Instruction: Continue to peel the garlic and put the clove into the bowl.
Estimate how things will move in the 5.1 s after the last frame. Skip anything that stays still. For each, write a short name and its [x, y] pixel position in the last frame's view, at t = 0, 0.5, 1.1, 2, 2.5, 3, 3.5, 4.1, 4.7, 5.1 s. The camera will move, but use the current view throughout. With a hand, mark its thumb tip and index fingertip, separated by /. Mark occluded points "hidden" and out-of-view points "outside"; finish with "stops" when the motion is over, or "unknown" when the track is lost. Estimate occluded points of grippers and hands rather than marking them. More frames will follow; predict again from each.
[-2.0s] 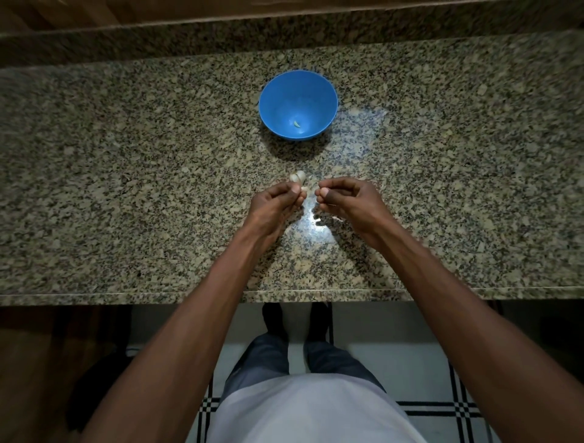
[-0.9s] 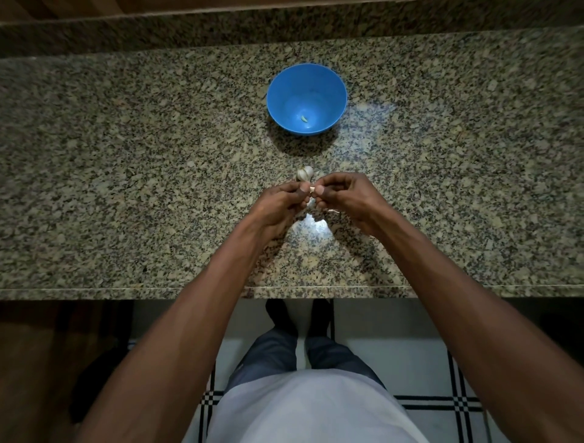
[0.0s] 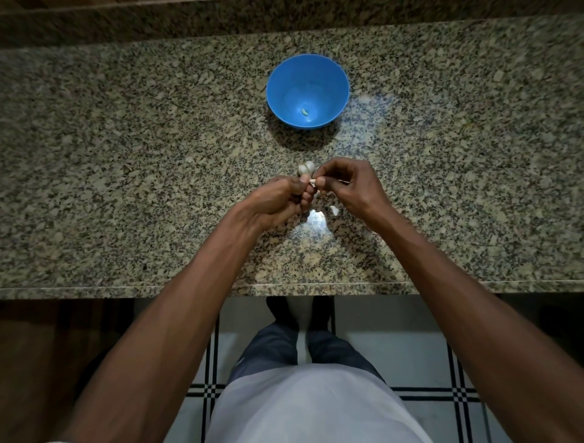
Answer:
left hand: [304, 189]/[312, 188] [311, 179]/[306, 173] [308, 183]/[307, 179] [307, 177]/[303, 174] [297, 187]/[299, 185] [297, 178]/[299, 177] [299, 181]/[300, 179] [294, 183]/[298, 186] [300, 184]/[302, 180] [305, 187]/[300, 184]
right hand: [321, 182]/[319, 179] [324, 181]/[323, 176] [317, 186]/[312, 188] [312, 182]/[312, 183] [306, 189]/[307, 193] [305, 182]/[309, 182] [305, 184]/[307, 180] [307, 189]/[305, 187] [306, 186]/[307, 182] [312, 190]/[309, 190]

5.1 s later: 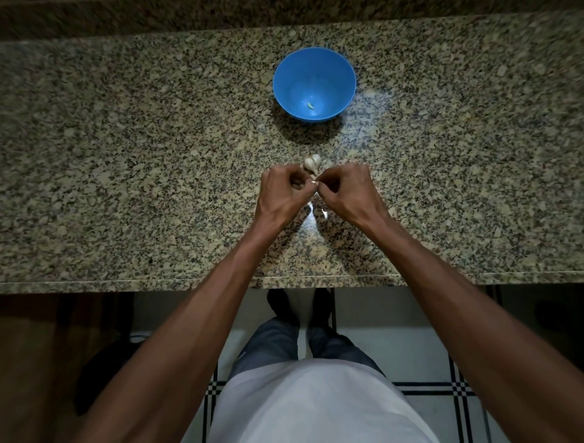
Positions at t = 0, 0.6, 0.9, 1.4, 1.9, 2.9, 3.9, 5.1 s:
small garlic clove: [315, 182] [318, 180] [317, 178] [310, 180] [310, 181] [311, 181] [352, 162] hidden
bits of papery garlic skin: hidden hidden hidden hidden hidden hidden [292, 181] [282, 189]
left hand: [313, 180]/[307, 177] [315, 178]/[311, 179] [312, 180]/[314, 181] [308, 182]/[310, 183] [304, 182]/[309, 185] [311, 181]/[308, 182] [292, 183]/[291, 177] [282, 189]/[283, 184]
right hand: [320, 183]/[317, 183] [320, 181]/[320, 177] [321, 182]/[320, 176] [314, 185]/[316, 175] [315, 184]/[314, 179] [311, 183]/[312, 179] [358, 158]/[356, 157] [318, 182]/[322, 195]

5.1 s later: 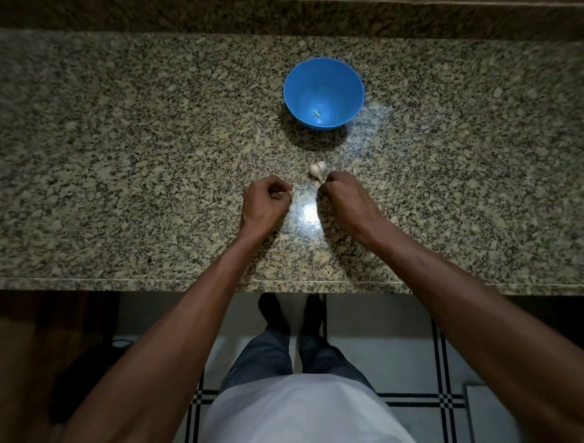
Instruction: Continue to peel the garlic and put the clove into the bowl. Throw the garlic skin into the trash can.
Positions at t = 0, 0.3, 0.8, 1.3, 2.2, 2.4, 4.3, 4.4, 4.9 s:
bits of papery garlic skin: [287, 193] [289, 194] [293, 200] [281, 203] [220, 233] [132, 304] hidden hidden hidden
left hand: [288, 193]/[289, 187] [290, 195]/[289, 190] [290, 200]/[292, 197] [279, 203]/[279, 198] [220, 234]/[218, 233] [133, 305]/[129, 305] [90, 417]/[93, 415] [98, 414]/[102, 408] [96, 409]/[97, 402]
right hand: [324, 188]/[327, 200] [314, 207]/[319, 216] [332, 217]/[326, 225] [334, 214]/[323, 210] [235, 219]/[231, 221] [145, 281]/[140, 287] [99, 399]/[88, 407] [96, 405]/[92, 405] [90, 405]/[89, 397]

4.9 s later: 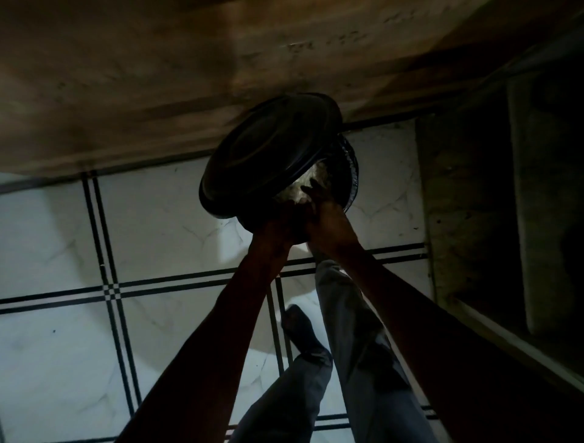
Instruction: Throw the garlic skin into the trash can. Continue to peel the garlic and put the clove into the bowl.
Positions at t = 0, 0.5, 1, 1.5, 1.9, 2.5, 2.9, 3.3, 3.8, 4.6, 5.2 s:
left hand: [289, 216]/[300, 216] [310, 228]/[318, 221] unknown
right hand: [297, 209]/[298, 192] [332, 217]/[332, 204] unknown

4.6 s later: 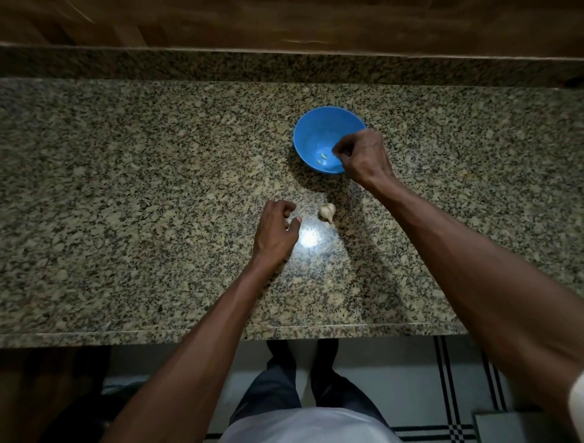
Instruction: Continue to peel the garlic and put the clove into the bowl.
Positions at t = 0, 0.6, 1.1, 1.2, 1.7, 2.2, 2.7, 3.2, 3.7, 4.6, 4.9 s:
small garlic clove: [336, 153] [330, 154] [335, 151] [332, 153] [322, 164] stops
left hand: [298, 216]/[294, 207] [293, 201]/[291, 193] [332, 150]/[330, 144] [329, 149]/[329, 144] [310, 148]/[306, 159] [337, 216]/[332, 206] [332, 212]/[323, 199] [332, 215]/[320, 200] [330, 210]/[323, 205] [321, 212]/[319, 212] [322, 210]/[318, 212]
right hand: [347, 151]/[339, 147] [350, 154]/[337, 154] [340, 146]/[338, 153] [343, 146]/[340, 153] [355, 174]/[353, 177] [355, 244]/[344, 246] [346, 215]/[341, 222] [342, 201]/[332, 202] [340, 207]/[332, 200] [330, 216]/[330, 209] [329, 215]/[328, 210]

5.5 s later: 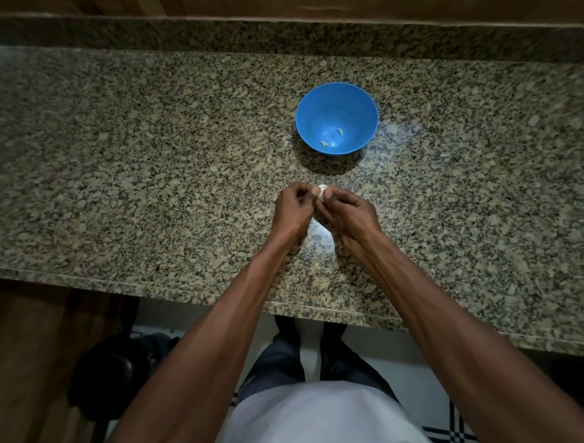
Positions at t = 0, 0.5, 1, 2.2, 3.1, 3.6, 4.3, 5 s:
unpeeled garlic clove: hidden hidden hidden hidden [307, 190] [285, 192] [289, 195] [290, 195]
left hand: [314, 189]/[315, 192] [312, 190]/[310, 190] [314, 191]/[312, 191] [311, 194]/[310, 187] [307, 192]/[304, 189] [287, 194]/[283, 192] [289, 197]/[286, 195] [291, 200]/[287, 194]
right hand: [322, 196]/[321, 192] [317, 195]/[322, 191] [319, 196]/[319, 193] [320, 197]/[319, 195] [321, 191]/[322, 192] [320, 193]/[325, 195] [314, 201]/[313, 193] [333, 188]/[340, 173]

